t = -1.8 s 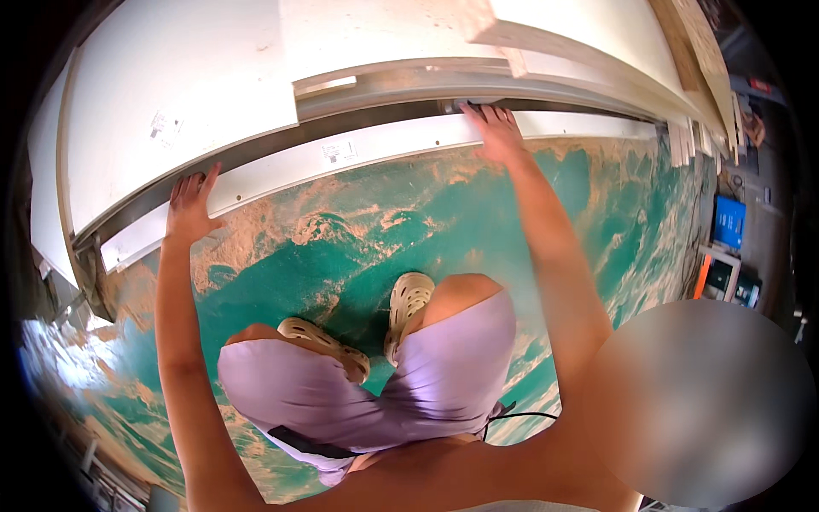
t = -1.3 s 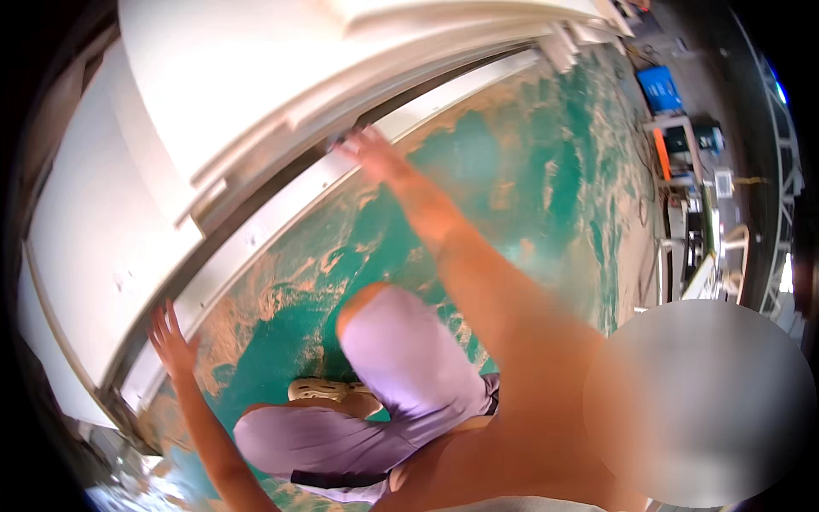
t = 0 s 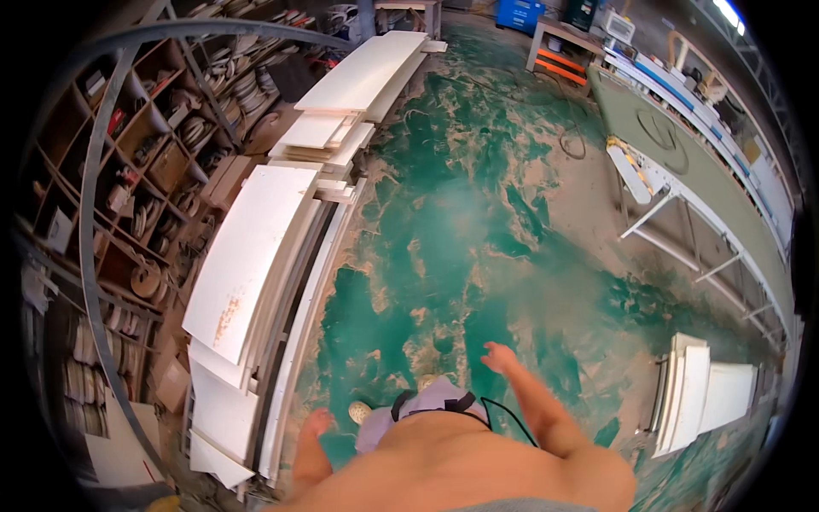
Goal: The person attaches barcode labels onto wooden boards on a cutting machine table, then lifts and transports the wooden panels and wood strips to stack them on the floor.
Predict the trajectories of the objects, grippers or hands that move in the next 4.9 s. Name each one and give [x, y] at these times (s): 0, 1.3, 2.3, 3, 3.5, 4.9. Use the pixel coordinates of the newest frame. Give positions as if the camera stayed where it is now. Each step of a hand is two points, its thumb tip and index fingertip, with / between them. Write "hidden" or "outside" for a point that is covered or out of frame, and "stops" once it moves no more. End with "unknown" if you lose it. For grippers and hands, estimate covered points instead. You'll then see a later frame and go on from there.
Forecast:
large plain white panel: [365, 70] [365, 70] [365, 70] [365, 70] [365, 70] [397, 55]
left hand: [329, 415]/[324, 405] [386, 145]/[383, 146] [386, 88]/[382, 89] [399, 66]/[395, 68] [397, 68]/[388, 69] [424, 45]/[409, 45]
right hand: [478, 361]/[480, 346] [500, 248]/[502, 249] [470, 109]/[473, 112] [469, 60]/[472, 62] [432, 48]/[432, 48] [436, 42]/[438, 44]

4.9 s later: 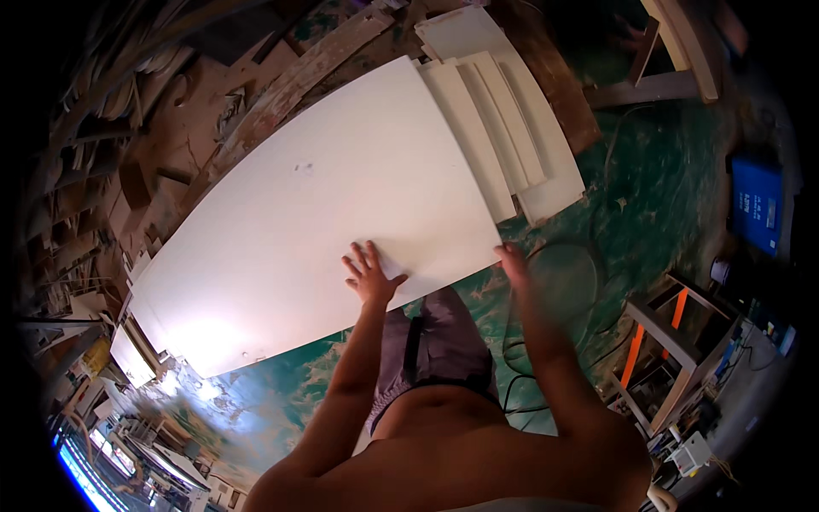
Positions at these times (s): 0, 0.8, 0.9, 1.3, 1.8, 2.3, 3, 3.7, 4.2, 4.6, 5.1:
large plain white panel: [326, 228] [275, 243] [276, 246] [266, 256] [217, 319] [201, 330] [150, 382] stops
left hand: [401, 281]/[364, 243] [326, 324]/[311, 319] [326, 336]/[312, 335] [342, 360]/[340, 360] [256, 340]/[273, 344] [234, 320]/[254, 323] [319, 405]/[322, 402] [287, 430]/[291, 427] [259, 447]/[262, 445] [277, 450]/[280, 447] [216, 453]/[216, 451]
right hand: [492, 247]/[495, 248] [444, 208]/[441, 196] [431, 206]/[427, 194] [437, 197]/[435, 189] [424, 274]/[429, 272] [377, 294]/[380, 277] [225, 326]/[223, 318] [227, 353]/[227, 346] [182, 378]/[180, 371] [187, 414]/[186, 408] [198, 403]/[198, 397]

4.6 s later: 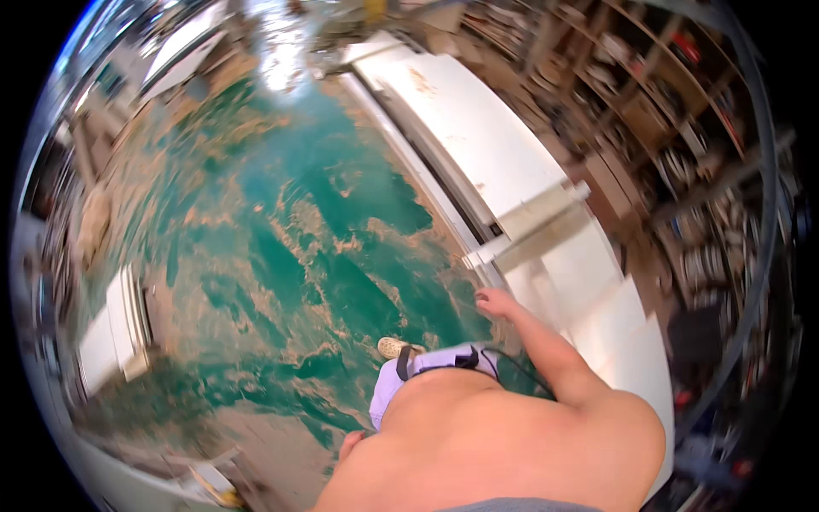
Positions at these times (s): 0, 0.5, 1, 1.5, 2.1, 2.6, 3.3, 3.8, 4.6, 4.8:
left hand: [363, 427]/[360, 425] [278, 250]/[277, 247] [272, 211]/[272, 206] [317, 228]/[322, 223] [337, 258]/[339, 259] [366, 274]/[366, 271] [382, 326]/[379, 323] [365, 318]/[364, 310] [297, 306]/[297, 303] [274, 293]/[273, 292]
right hand: [477, 304]/[475, 293] [469, 312]/[471, 309] [467, 205]/[474, 206] [469, 330]/[472, 330] [523, 287]/[527, 284] [542, 339]/[544, 338] [556, 244]/[569, 241] [514, 260]/[532, 257] [468, 330]/[471, 332] [461, 315]/[466, 318]

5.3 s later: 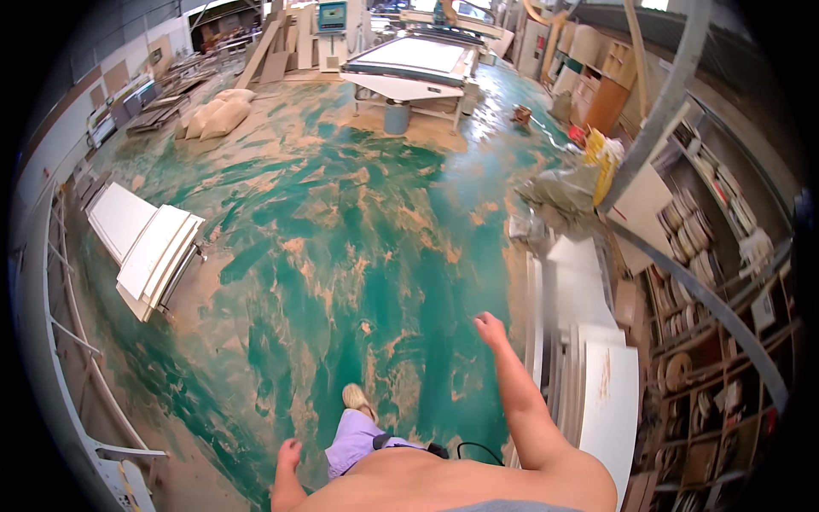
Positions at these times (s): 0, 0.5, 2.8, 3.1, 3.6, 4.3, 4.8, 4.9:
left hand: [300, 442]/[294, 437] [303, 310]/[298, 307] [415, 75]/[415, 71] [415, 74]/[415, 70] [417, 74]/[416, 70] [405, 75]/[403, 70] stops
right hand: [477, 323]/[478, 319] [460, 345]/[462, 348] [458, 84]/[463, 86] [454, 100]/[461, 101] [445, 99]/[451, 101] [432, 81]/[434, 82] [452, 82]/[458, 82] [452, 82]/[459, 82]

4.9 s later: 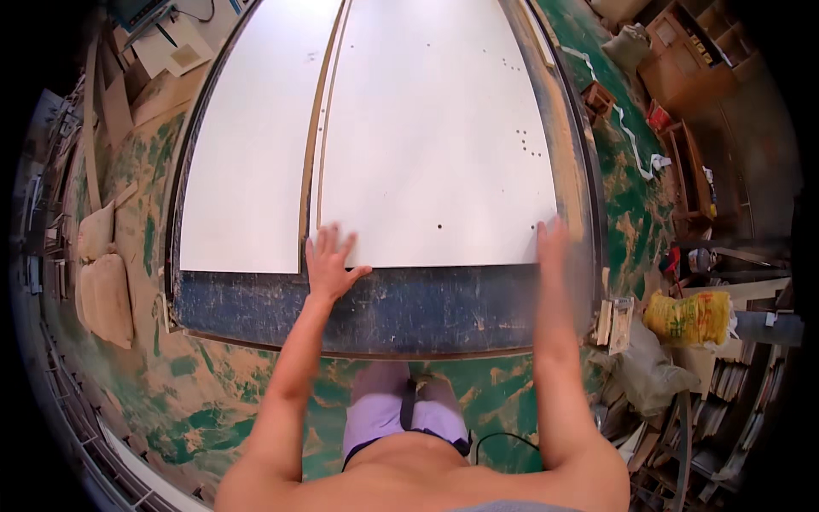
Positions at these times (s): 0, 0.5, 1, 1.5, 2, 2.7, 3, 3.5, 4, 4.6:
wide white panel with groove and drilled holes: [429, 102] [443, 100] [455, 274] [474, 293] [472, 272] [499, 442] [453, 506] outside outside outside
left hand: [361, 264]/[346, 234] [330, 245]/[300, 239] [394, 479]/[388, 474] [358, 262]/[357, 254] [329, 203]/[327, 202] [485, 327]/[489, 322] [509, 439]/[508, 432] outside outside outside
right hand: [535, 225]/[554, 215] [548, 223]/[558, 237] [575, 416]/[576, 419] [575, 399]/[582, 396] [561, 385]/[555, 388] [548, 498]/[539, 492] outside outside outside outside/[142, 504]

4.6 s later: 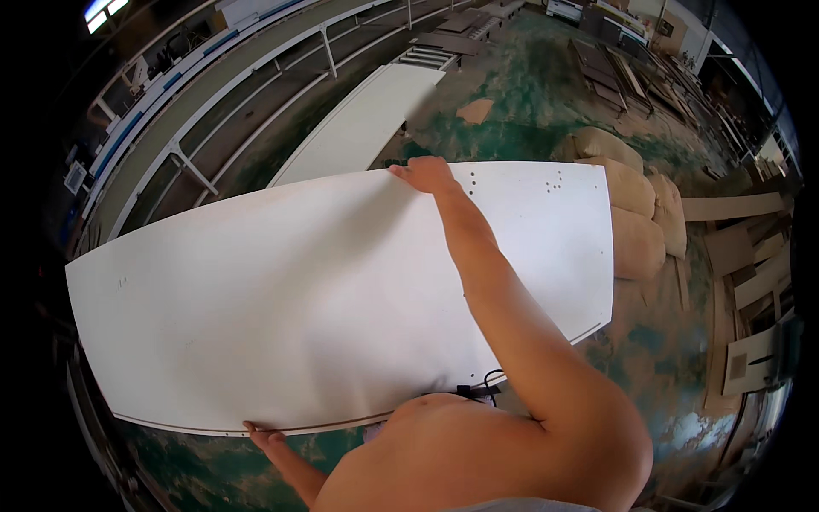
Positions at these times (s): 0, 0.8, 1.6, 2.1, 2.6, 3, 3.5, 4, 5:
wide white panel with groove and drilled holes: [358, 288] [392, 138] [399, 107] [371, 124] [364, 122] [340, 166] stops
left hand: [241, 421]/[251, 411] [337, 201]/[340, 203] [393, 147]/[401, 159] [389, 155]/[401, 162] [399, 126]/[409, 133] [405, 129]/[412, 138] [436, 115]/[439, 125] [521, 136]/[522, 137] [586, 260]/[588, 262]
right hand: [391, 168]/[414, 175] [442, 53]/[452, 58] [415, 42]/[422, 42] [374, 60]/[378, 58] [353, 71]/[356, 69] [357, 93]/[358, 97] [403, 101]/[402, 104] [395, 125]/[394, 129] [509, 359]/[503, 371]

